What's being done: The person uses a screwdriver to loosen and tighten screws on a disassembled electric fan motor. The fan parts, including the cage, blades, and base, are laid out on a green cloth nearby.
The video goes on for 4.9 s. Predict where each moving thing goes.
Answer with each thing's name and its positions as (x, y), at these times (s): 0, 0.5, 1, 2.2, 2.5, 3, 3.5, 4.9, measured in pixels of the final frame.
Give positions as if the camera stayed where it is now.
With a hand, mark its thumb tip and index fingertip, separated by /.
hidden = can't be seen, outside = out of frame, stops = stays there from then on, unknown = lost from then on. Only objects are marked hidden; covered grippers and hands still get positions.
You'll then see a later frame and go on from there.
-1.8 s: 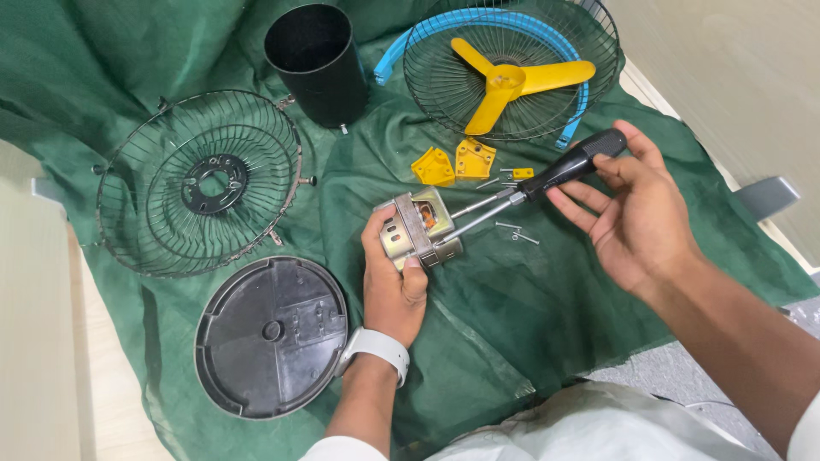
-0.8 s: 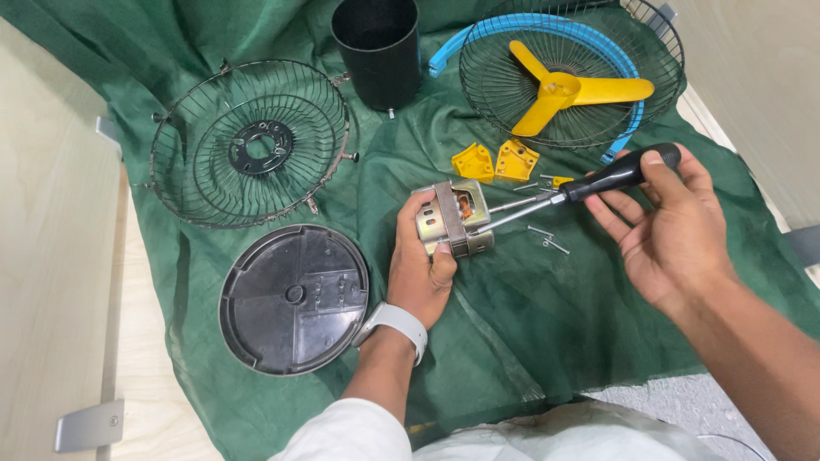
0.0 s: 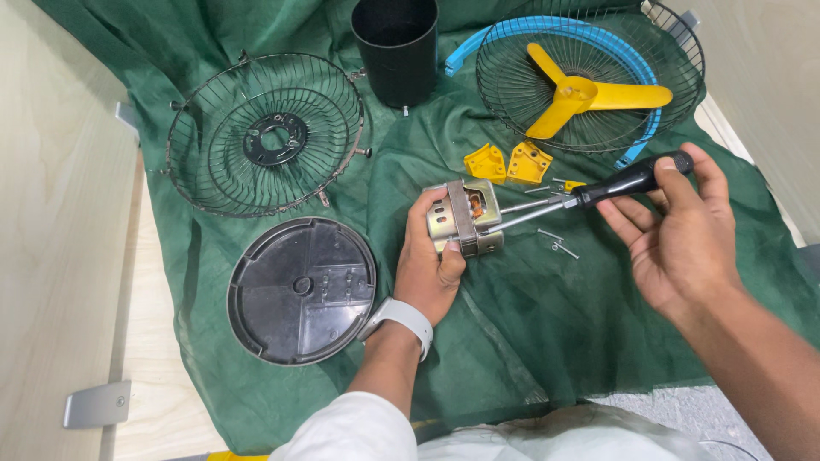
right hand: (664, 163)/(680, 143) (672, 168)/(678, 150) (664, 179)/(680, 144) (664, 175)/(682, 146) (677, 167)/(678, 152) (672, 172)/(676, 158) (664, 169)/(679, 154) (662, 173)/(673, 162)

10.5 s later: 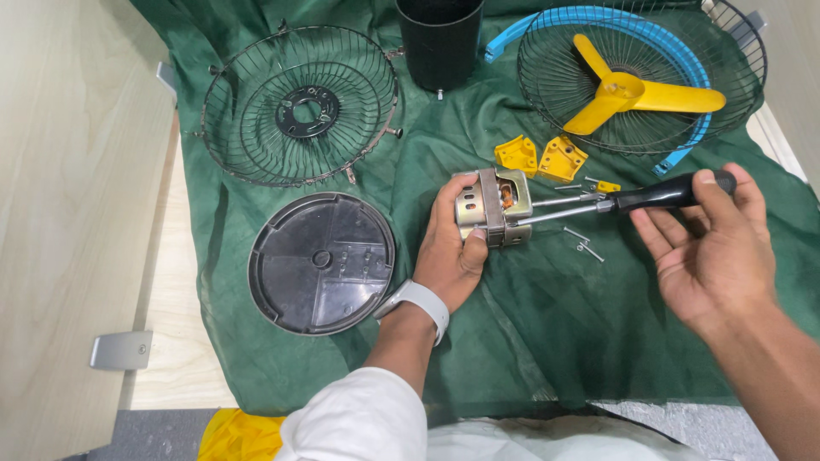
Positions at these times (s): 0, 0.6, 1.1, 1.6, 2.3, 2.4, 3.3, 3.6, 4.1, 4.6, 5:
right hand: (701, 176)/(721, 169) (710, 169)/(726, 165) (713, 182)/(728, 155) (711, 181)/(741, 153) (708, 192)/(734, 164) (712, 187)/(726, 166) (707, 188)/(739, 161) (719, 178)/(733, 168) (719, 188)/(737, 166) (714, 187)/(736, 163) (706, 187)/(736, 160)

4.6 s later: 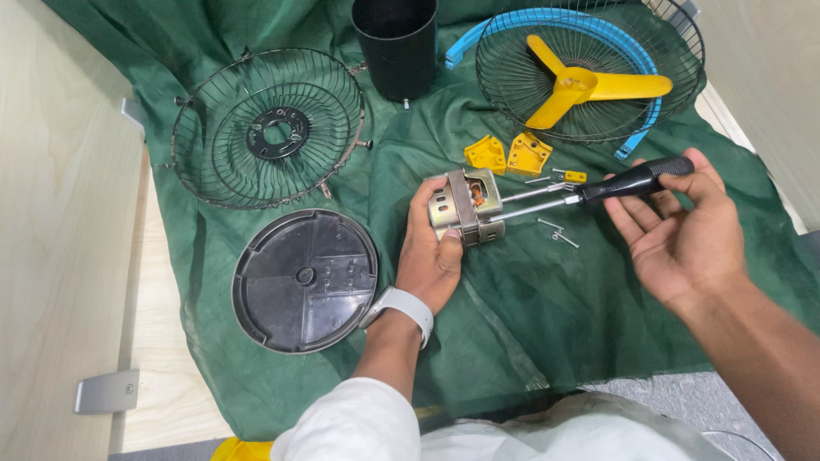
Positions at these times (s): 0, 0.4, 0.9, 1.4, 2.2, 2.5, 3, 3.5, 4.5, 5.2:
right hand: (667, 173)/(685, 149) (659, 174)/(685, 146) (657, 170)/(682, 144) (659, 166)/(684, 155) (659, 169)/(689, 143) (666, 173)/(685, 150) (665, 172)/(682, 152) (656, 174)/(679, 143) (660, 168)/(676, 132) (657, 164)/(671, 130)

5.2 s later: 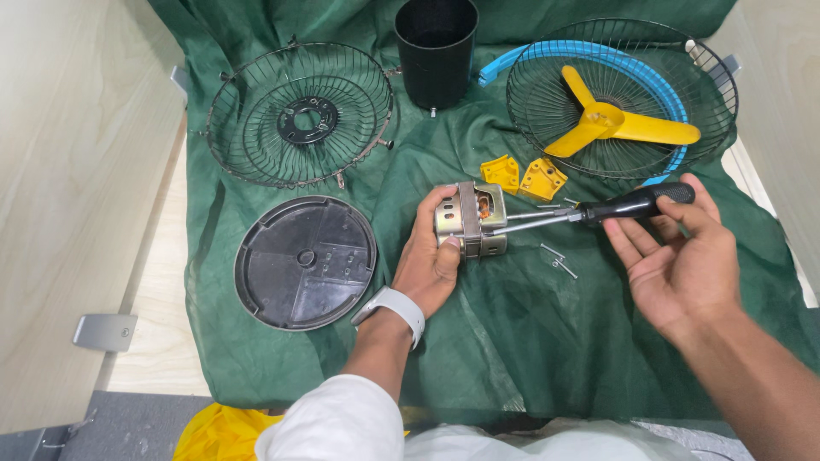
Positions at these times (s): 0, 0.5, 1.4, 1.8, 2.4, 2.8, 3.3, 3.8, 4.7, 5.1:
left hand: (452, 235)/(448, 185) (457, 229)/(449, 184) (453, 234)/(448, 184) (454, 227)/(447, 183) (455, 228)/(450, 183) (453, 229)/(448, 183) (453, 228)/(447, 181) (450, 222)/(446, 178) (445, 230)/(447, 177) (442, 229)/(417, 176)
right hand: (665, 201)/(685, 170) (668, 196)/(681, 173) (665, 204)/(699, 180) (663, 198)/(686, 182) (663, 200)/(684, 187) (667, 207)/(688, 193) (663, 207)/(683, 195) (667, 214)/(688, 200) (665, 216)/(680, 196) (664, 228)/(684, 200)

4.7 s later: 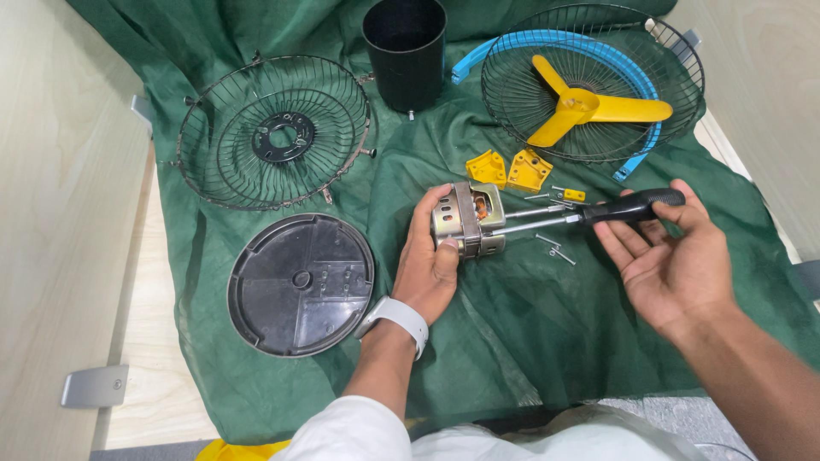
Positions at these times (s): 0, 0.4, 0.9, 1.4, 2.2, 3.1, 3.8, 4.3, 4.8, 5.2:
black-handled screwdriver: (591, 215) (590, 218) (589, 218) (591, 217) (591, 216) (589, 217) (603, 217) (612, 217) (636, 215) (676, 219)
metal fan motor: (468, 220) (467, 219) (468, 219) (468, 219) (468, 219) (468, 219) (467, 219) (477, 214) (489, 209) (498, 207)
small metal nut: hidden hidden (447, 239) (484, 259) hidden (529, 257) (529, 257) (529, 257) (529, 257) hidden
long motor bolt: hidden hidden hidden hidden hidden (465, 234) (485, 234) (500, 232) (518, 230) hidden
left hand: (448, 239)/(443, 186) (444, 238)/(412, 187) (446, 242)/(439, 231) (483, 267)/(479, 257) (537, 267)/(531, 252) (446, 238)/(439, 222) (481, 249)/(465, 228) (501, 242)/(497, 234) (523, 237)/(519, 230) (548, 234)/(541, 226)
right hand: (660, 201)/(670, 180) (660, 213)/(674, 183) (656, 214)/(671, 187) (660, 212)/(675, 185) (661, 208)/(674, 181) (656, 213)/(674, 186) (671, 216)/(689, 189) (684, 215)/(703, 190) (713, 217)/(732, 192) (758, 234)/(773, 215)

